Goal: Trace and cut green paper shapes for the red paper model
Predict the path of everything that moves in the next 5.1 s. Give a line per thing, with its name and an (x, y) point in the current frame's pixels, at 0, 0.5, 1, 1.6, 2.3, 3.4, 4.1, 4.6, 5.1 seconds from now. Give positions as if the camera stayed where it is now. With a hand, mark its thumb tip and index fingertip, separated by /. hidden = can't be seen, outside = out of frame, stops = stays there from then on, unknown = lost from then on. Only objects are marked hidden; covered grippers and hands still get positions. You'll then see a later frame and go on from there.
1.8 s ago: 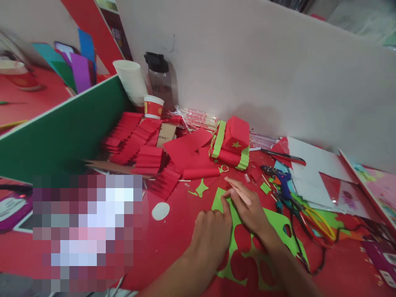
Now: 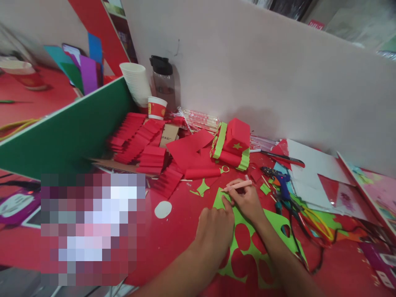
pink pen: (238, 186) (239, 184) (240, 185) (240, 186) (244, 186) (248, 184) (252, 184) (309, 183) (304, 184)
left hand: (222, 217)/(224, 198) (222, 217)/(224, 198) (222, 215)/(224, 201) (224, 214)/(225, 205) (219, 215)/(224, 201) (213, 211)/(223, 197) (201, 188)/(200, 185) (220, 187)/(221, 183) unknown
right hand: (227, 187)/(226, 189) (228, 187)/(228, 190) (230, 185)/(230, 190) (230, 186)/(230, 191) (231, 188)/(232, 193) (237, 183)/(236, 186) (242, 180)/(241, 183) (301, 174)/(288, 174) (298, 177)/(291, 179)

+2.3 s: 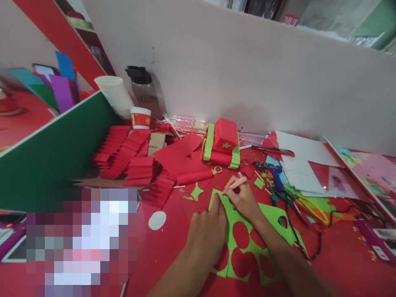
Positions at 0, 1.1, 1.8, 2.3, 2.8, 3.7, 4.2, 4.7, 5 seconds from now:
pink pen: (236, 184) (240, 182) (245, 182) (299, 174) (294, 176) (260, 182) (249, 182) (242, 181) (236, 182)
pink pen cap: (240, 175) (240, 175) (240, 175) (240, 175) (237, 175) (230, 175) (231, 177) (228, 177) (227, 175)
left hand: (215, 217)/(220, 202) (209, 213)/(218, 198) (193, 192)/(193, 190) (213, 189)/(213, 185) unknown
right hand: (225, 188)/(226, 192) (229, 183)/(229, 185) (233, 179)/(233, 181) (287, 165)/(276, 166) (285, 168)/(280, 171) (263, 175)/(262, 176) (255, 177)/(252, 177) (245, 178)/(238, 175) (244, 182)/(234, 175)

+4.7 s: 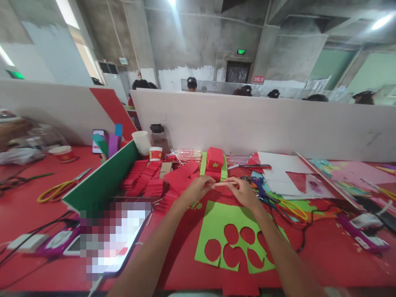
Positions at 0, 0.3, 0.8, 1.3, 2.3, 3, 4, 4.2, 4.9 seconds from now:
green paper sheet with round holes: (236, 235) (236, 235) (236, 235) (236, 235) (236, 235) (236, 235) (238, 230) (232, 194) (192, 145)
scissors with red and yellow handles: (288, 207) (288, 207) (288, 207) (288, 207) (288, 207) hidden (297, 194) (273, 163) (241, 179)
left hand: (216, 187)/(216, 186) (212, 206)/(213, 200) (210, 207)/(212, 205) (208, 208)/(210, 208) (196, 191)/(199, 181) (215, 209)/(217, 203) (214, 201)/(214, 203) (212, 181)/(210, 184) (196, 164)/(190, 168)
right hand: (228, 183)/(224, 183) (231, 190)/(224, 187) (251, 182)/(250, 179) (260, 186)/(262, 184) (255, 176)/(259, 178) (273, 196)/(269, 192) (302, 196)/(291, 191) (273, 171)/(271, 161) unknown

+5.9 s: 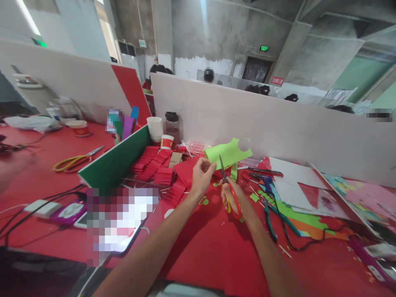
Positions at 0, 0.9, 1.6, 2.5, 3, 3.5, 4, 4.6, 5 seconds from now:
green paper sheet with round holes: (228, 153) (227, 153) (228, 154) (230, 158) (230, 158) (231, 159) (232, 162) (232, 165) (232, 165)
right hand: (223, 184)/(219, 188) (221, 185)/(219, 188) (221, 185)/(220, 188) (225, 185)/(224, 188) stops

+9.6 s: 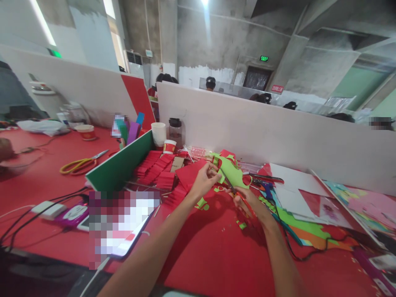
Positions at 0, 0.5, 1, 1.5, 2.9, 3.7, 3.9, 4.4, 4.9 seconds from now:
left hand: (223, 175)/(217, 171) (224, 175)/(217, 172) (224, 176)/(218, 172) (225, 177)/(219, 173) (222, 173)/(219, 177) stops

